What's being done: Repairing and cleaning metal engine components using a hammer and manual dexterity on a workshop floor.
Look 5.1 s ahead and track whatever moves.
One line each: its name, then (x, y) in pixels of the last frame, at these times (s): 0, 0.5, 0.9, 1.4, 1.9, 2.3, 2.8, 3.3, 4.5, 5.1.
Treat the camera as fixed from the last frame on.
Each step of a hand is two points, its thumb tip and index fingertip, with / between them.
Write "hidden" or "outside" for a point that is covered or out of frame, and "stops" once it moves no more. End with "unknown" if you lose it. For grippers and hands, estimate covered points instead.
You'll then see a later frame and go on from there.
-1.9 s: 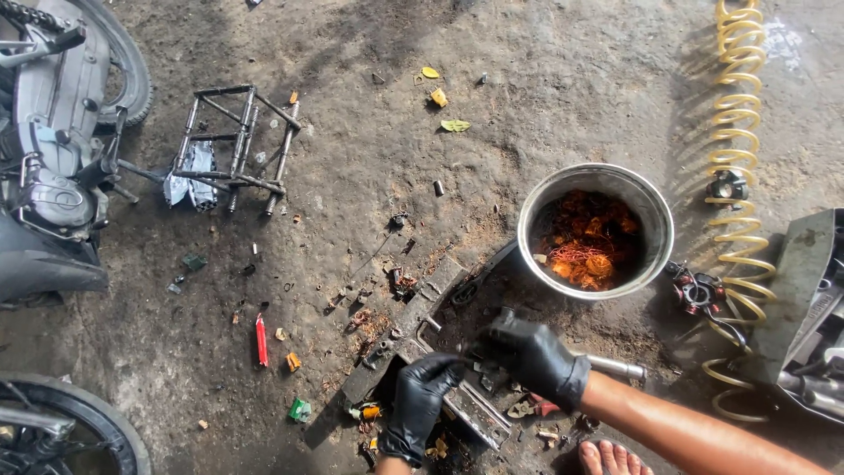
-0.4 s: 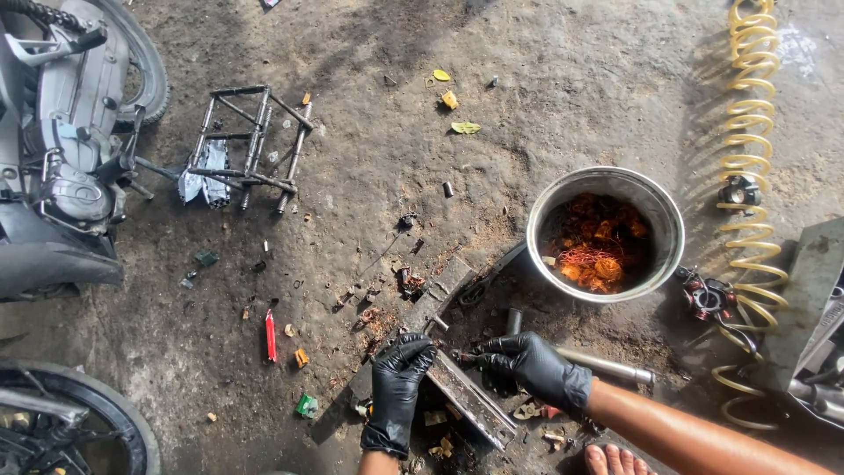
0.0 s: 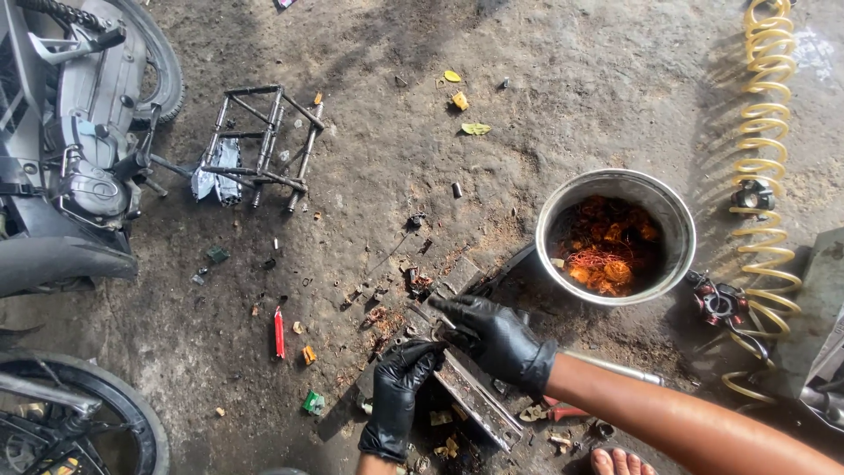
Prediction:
small scrap of copper winding: (442, 346) (468, 346) (466, 349) (467, 349) (479, 351) (470, 347) (492, 356) (532, 398) hidden hidden
left hand: (436, 362)/(436, 348) (458, 381)/(470, 345) (456, 363)/(455, 351) (465, 375)/(463, 360) (477, 373)/(466, 340) (465, 359)/(462, 351) (484, 372)/(481, 367) (542, 422)/(536, 406) (398, 350)/(395, 337) (368, 323)/(366, 315)
right hand: (447, 341)/(444, 320) (474, 346)/(466, 330) (477, 353)/(469, 337) (481, 360)/(464, 347) (483, 355)/(475, 356) (484, 373)/(476, 350) (504, 368)/(495, 357) (537, 419)/(526, 392) (601, 289)/(604, 250) (567, 324)/(557, 307)

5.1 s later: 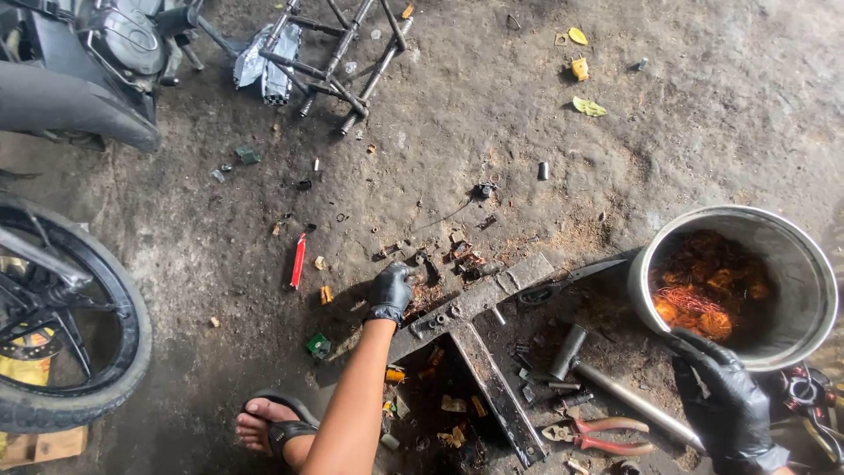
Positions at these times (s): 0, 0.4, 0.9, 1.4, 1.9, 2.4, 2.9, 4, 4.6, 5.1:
steel hammer with tubular handle: (617, 391) (617, 391) (617, 391) (617, 391) (617, 391) (617, 391) (617, 391) (632, 386) (620, 388) (604, 360)
small cylindrical copper-wound coil: hidden hidden (467, 255) (449, 253) (459, 266) (469, 282) (481, 299) (475, 307) hidden hidden
left hand: (414, 278)/(414, 270) (387, 275)/(394, 271) (453, 252)/(470, 243) (448, 248)/(456, 243) (423, 292)/(417, 271) (576, 400)/(575, 401) (486, 300)/(484, 293) (580, 389)/(578, 393) (493, 298)/(494, 293) (493, 292)/(498, 288)
right hand: (675, 361)/(672, 340) (643, 380)/(637, 354) (624, 390)/(612, 367) (623, 399)/(610, 379) (625, 424)/(614, 392) (633, 441)/(615, 404) (636, 442)/(622, 415) (626, 395)/(623, 374) (618, 397)/(619, 406) (599, 384)/(601, 373)

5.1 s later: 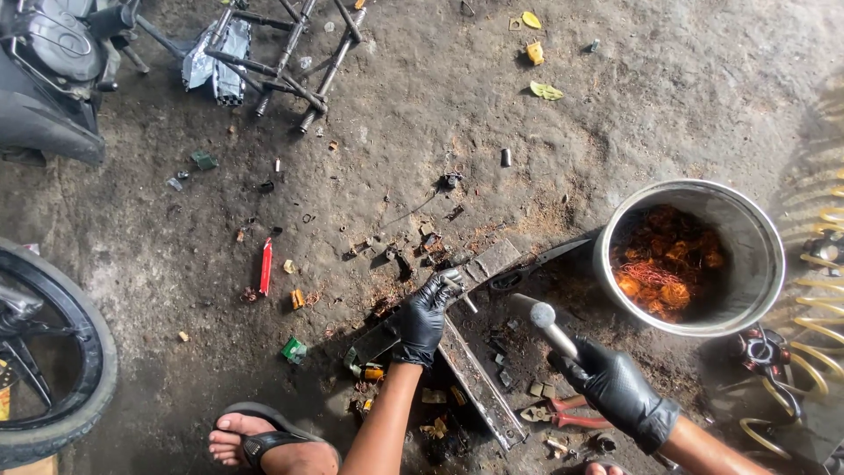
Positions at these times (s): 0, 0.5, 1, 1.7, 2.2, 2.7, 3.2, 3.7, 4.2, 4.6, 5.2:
steel hammer with tubular handle: (563, 343) (528, 327) (481, 310) (482, 306) (490, 305) (471, 305) (466, 312) (471, 303) (465, 302) (462, 309) (489, 300)
left hand: (452, 287)/(456, 282) (456, 291)/(459, 281) (449, 296)/(458, 285) (450, 291)/(457, 279) (448, 294)/(448, 281) (441, 297)/(444, 292) (435, 300)/(449, 289) (437, 299)/(440, 290) (436, 295)/(437, 288) (434, 299)/(441, 286) (435, 289)/(438, 280)
right hand: (557, 367)/(560, 356) (535, 350)/(540, 345) (487, 329)/(485, 316) (489, 326)/(489, 317) (492, 327)/(497, 314) (479, 324)/(479, 312) (473, 334)/(473, 315) (475, 322)/(481, 313) (469, 320)/(474, 309) (468, 323)/(470, 311) (495, 317)/(500, 309)

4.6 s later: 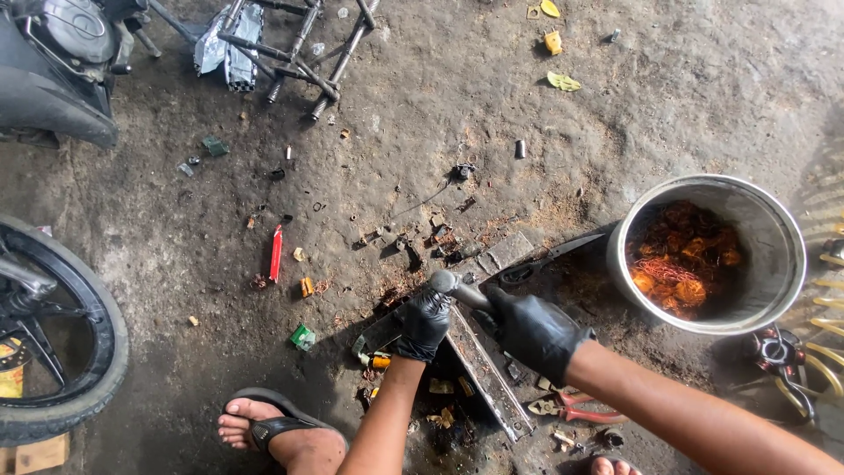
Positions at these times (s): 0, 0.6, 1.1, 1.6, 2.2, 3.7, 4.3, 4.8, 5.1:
steel hammer with tubular handle: (475, 300) (501, 292) (582, 348) (591, 407) outside stops
small cylindrical copper-wound coil: hidden hidden (451, 290) (482, 319) (362, 288) (325, 367) (289, 413) (324, 404) (326, 409)
left hand: (445, 291)/(452, 278) (446, 281)/(450, 271) (465, 289)/(457, 272) (478, 330)/(481, 313) (362, 307)/(357, 292) (308, 391)/(316, 378) (269, 402)/(300, 394) (313, 437)/(312, 418) (312, 434)/(314, 420)
right hand: (479, 315)/(482, 303) (507, 309)/(512, 302) (581, 387)/(591, 359) (503, 333)/(497, 307) (369, 283)/(357, 275) (346, 363)/(343, 342) (330, 416)/(323, 387) (352, 393)/(344, 364) (353, 400)/(343, 371)

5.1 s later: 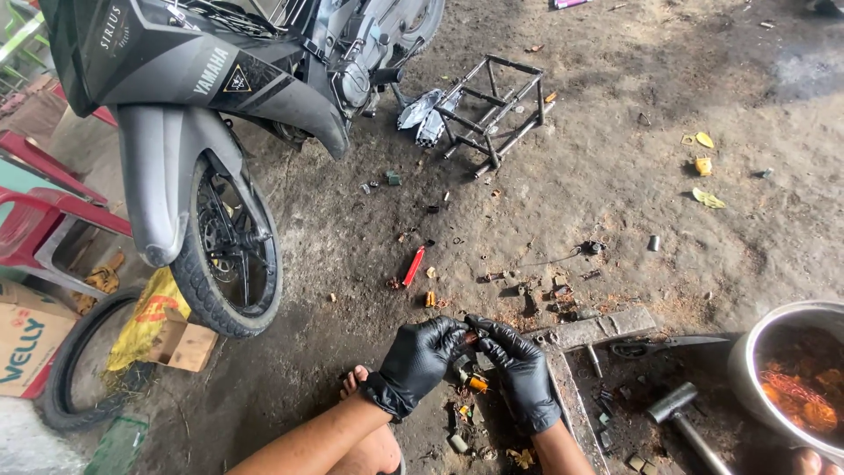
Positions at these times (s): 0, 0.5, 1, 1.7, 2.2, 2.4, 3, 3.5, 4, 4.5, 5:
small cylindrical copper-wound coil: (468, 335) (465, 345) (464, 332) (464, 340) (463, 347) (467, 347) (464, 344) (455, 342) (459, 341) (481, 346) (584, 316)
left hand: (465, 335)/(466, 330) (465, 333)/(468, 327) (462, 353)/(458, 320) (456, 346)/(457, 336) (450, 329)/(458, 318) (461, 344)/(460, 337) (465, 356)/(465, 331) (459, 352)/(461, 319) (456, 355)/(463, 323) (479, 356)/(483, 344) (581, 323)/(583, 315)
right hand: (482, 344)/(479, 322) (481, 351)/(479, 329) (476, 346)/(481, 325) (477, 352)/(477, 333) (478, 352)/(474, 337) (483, 348)/(475, 338) (472, 360)/(471, 340) (472, 365)/(466, 341) (477, 353)/(471, 336) (488, 345)/(483, 337) (667, 344)/(676, 346)

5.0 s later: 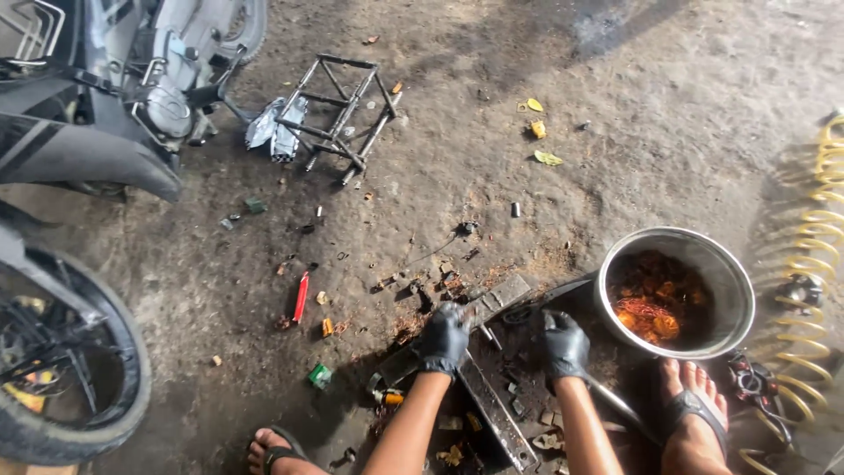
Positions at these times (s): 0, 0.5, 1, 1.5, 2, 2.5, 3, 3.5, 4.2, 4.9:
steel hammer with tubular handle: (603, 391) (603, 391) (603, 391) (603, 391) (612, 389) (581, 315) (559, 307) (573, 317) (495, 303) (485, 294)
left hand: (465, 317)/(465, 308) (478, 326)/(469, 302) (474, 309)/(474, 297) (469, 304)/(468, 303) (462, 301)/(464, 292) (466, 300)/(466, 292) (476, 310)/(476, 297) (472, 312)/(471, 300) stops
right hand: (541, 312)/(548, 310) (497, 342)/(503, 331) (530, 328)/(534, 320) (533, 321)/(535, 315) (580, 369)/(597, 363) (564, 302)/(543, 302) (566, 328)/(557, 327) (572, 347)/(573, 332) (502, 327)/(508, 325) (492, 320)/(500, 315)

